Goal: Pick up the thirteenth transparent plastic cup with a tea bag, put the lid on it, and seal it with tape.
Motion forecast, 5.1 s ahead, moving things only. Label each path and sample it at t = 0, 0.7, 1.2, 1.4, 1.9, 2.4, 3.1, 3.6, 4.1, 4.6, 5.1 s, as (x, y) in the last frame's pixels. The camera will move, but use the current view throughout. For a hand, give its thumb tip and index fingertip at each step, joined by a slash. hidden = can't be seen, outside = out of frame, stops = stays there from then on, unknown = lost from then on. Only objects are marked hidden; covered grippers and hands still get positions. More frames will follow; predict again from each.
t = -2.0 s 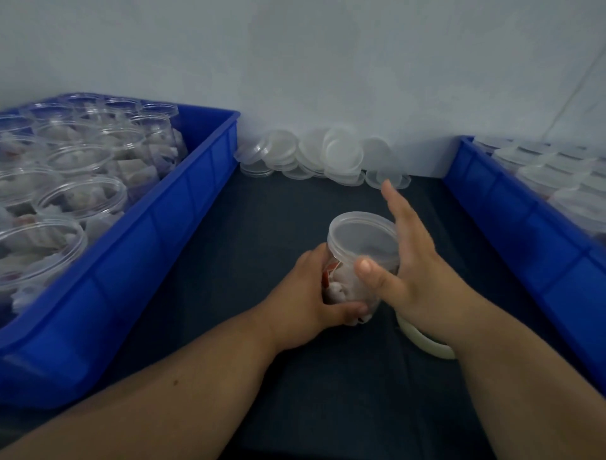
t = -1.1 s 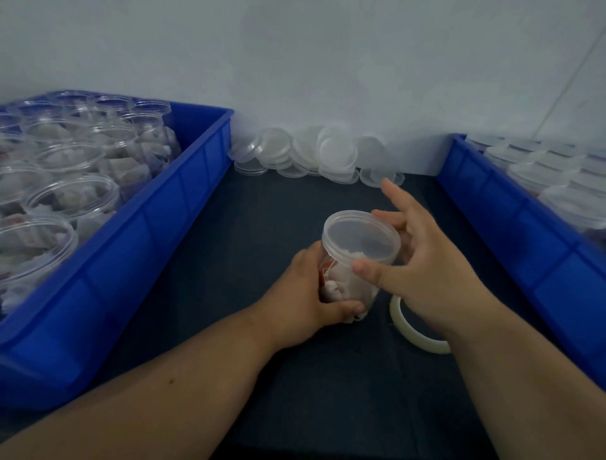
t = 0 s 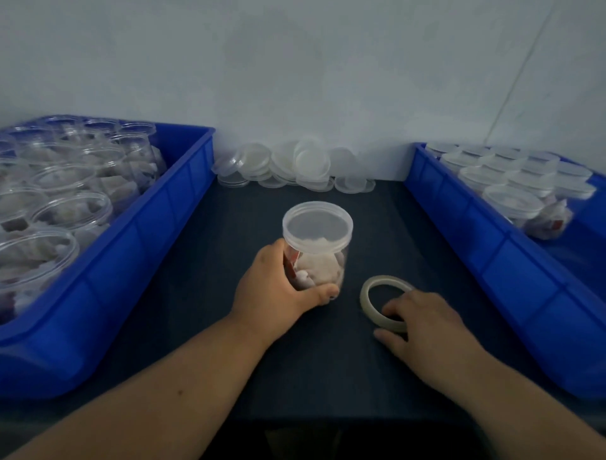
transparent plastic cup with tea bags: (316, 258) (337, 280) (337, 280) (337, 280) (336, 279) (359, 299) (364, 315) (371, 323) (378, 333) (382, 342) (384, 345)
translucent round plastic lid: (317, 224) (341, 243) (341, 243) (341, 243) (341, 243) (368, 232) (375, 248) (384, 257) (390, 261) (395, 265) (396, 271)
roll of clear yellowish tape: (390, 303) (397, 288) (415, 315) (404, 329) (421, 275) (452, 257) (464, 272) (469, 274) (474, 276) (475, 275) (478, 279)
left hand: (338, 294)/(307, 252) (375, 302)/(366, 255) (366, 334)/(355, 333) (357, 333)/(347, 333) (363, 297)/(308, 196) (384, 289)/(342, 198) (396, 304)/(340, 198) (403, 311)/(349, 203) (405, 315)/(354, 210) (400, 317)/(354, 219) (411, 328)/(362, 219)
right hand: (370, 329)/(382, 324) (382, 333)/(387, 328) (374, 346)/(376, 278) (392, 338)/(361, 325) (383, 277)/(377, 274) (415, 255)/(403, 260) (416, 270)/(421, 281) (423, 274)/(432, 287) (438, 280)/(435, 293) (445, 284)/(435, 295) (439, 289)/(439, 301)

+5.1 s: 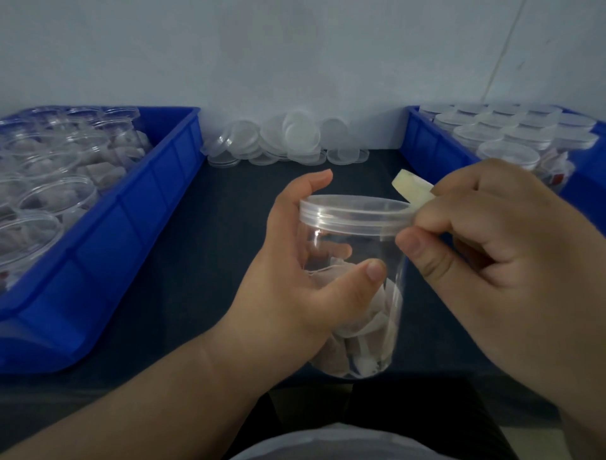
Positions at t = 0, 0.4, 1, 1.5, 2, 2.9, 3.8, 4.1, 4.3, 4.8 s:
transparent plastic cup with tea bags: (354, 291) (337, 269) (334, 296) (343, 307) (351, 296) (340, 312) (342, 308) (341, 305) (334, 308) (341, 314)
translucent round plastic lid: (357, 211) (340, 217) (333, 221) (340, 222) (353, 218) (341, 231) (350, 240) (341, 238) (332, 233) (338, 234)
roll of clear yellowish tape: (441, 212) (433, 233) (442, 240) (442, 231) (432, 252) (449, 246) (437, 260) (424, 257) (424, 254) (435, 252)
left hand: (383, 273)/(334, 171) (409, 302)/(333, 182) (351, 247)/(322, 200) (342, 249)/(326, 200) (358, 261)/(356, 212) (356, 261)/(317, 214) (384, 282)/(370, 216) (383, 304)/(311, 196) (349, 266)/(316, 210) (359, 263)/(339, 231)
right hand: (406, 230)/(411, 245) (377, 255)/(382, 260) (405, 209)/(386, 168) (404, 219)/(394, 179) (408, 217)/(375, 199) (416, 243)/(400, 172) (395, 266)/(386, 197) (387, 262)/(376, 190) (412, 260)/(380, 179) (411, 247)/(390, 176)

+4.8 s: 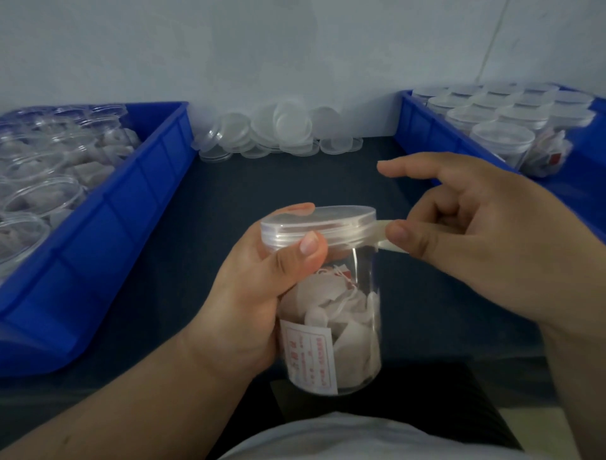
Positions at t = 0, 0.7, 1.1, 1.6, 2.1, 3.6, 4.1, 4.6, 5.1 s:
transparent plastic cup with tea bags: (327, 304) (328, 288) (306, 283) (326, 290) (329, 296) (333, 317) (328, 317) (329, 313) (319, 306)
translucent round plastic lid: (319, 222) (330, 219) (299, 218) (318, 214) (331, 218) (326, 228) (324, 231) (331, 227) (326, 233)
roll of clear yellowish tape: (419, 236) (419, 241) (422, 234) (421, 222) (424, 236) (429, 234) (431, 241) (424, 248) (410, 258)
left hand: (337, 251)/(327, 220) (361, 272)/(310, 190) (324, 232)/(285, 196) (341, 259)/(310, 207) (334, 252)/(329, 211) (321, 230)/(335, 222) (322, 243)/(323, 220) (322, 253)/(332, 217) (356, 269)/(325, 207)
right hand: (394, 232)/(373, 160) (381, 246)/(370, 170) (404, 223)/(386, 155) (383, 216)/(387, 136) (383, 221)/(381, 148) (384, 225)/(381, 186) (398, 235)/(393, 180) (387, 227)/(370, 184) (364, 248)/(358, 195)

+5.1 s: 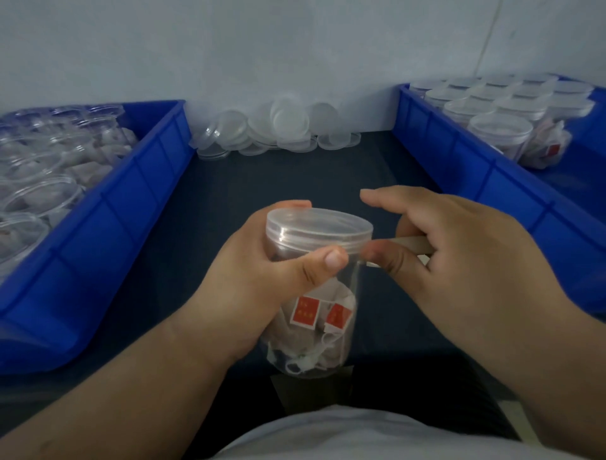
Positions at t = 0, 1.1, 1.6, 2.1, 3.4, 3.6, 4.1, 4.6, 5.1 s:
transparent plastic cup with tea bags: (313, 299) (325, 311) (329, 294) (311, 294) (330, 289) (325, 299) (314, 295) (280, 254) (261, 232)
translucent round plastic lid: (319, 227) (320, 230) (321, 223) (301, 224) (330, 232) (323, 235) (312, 233) (279, 199) (228, 164)
roll of clear yellowish tape: (402, 250) (420, 241) (414, 233) (399, 246) (414, 241) (410, 249) (390, 244) (353, 198) hidden
left hand: (348, 261)/(319, 201) (335, 266)/(311, 209) (338, 250)/(309, 194) (324, 239)/(272, 171) (377, 303)/(284, 169) (363, 279)/(277, 170) (361, 276)/(304, 183) (330, 231)/(278, 193) (254, 171)/(238, 160)
right hand: (356, 241)/(352, 189) (390, 235)/(375, 185) (373, 220)/(364, 191) (381, 240)/(347, 206) (382, 246)/(360, 227) (380, 252)/(362, 250) (356, 251)/(367, 273) (320, 205)/(330, 226) (319, 253)/(317, 192)

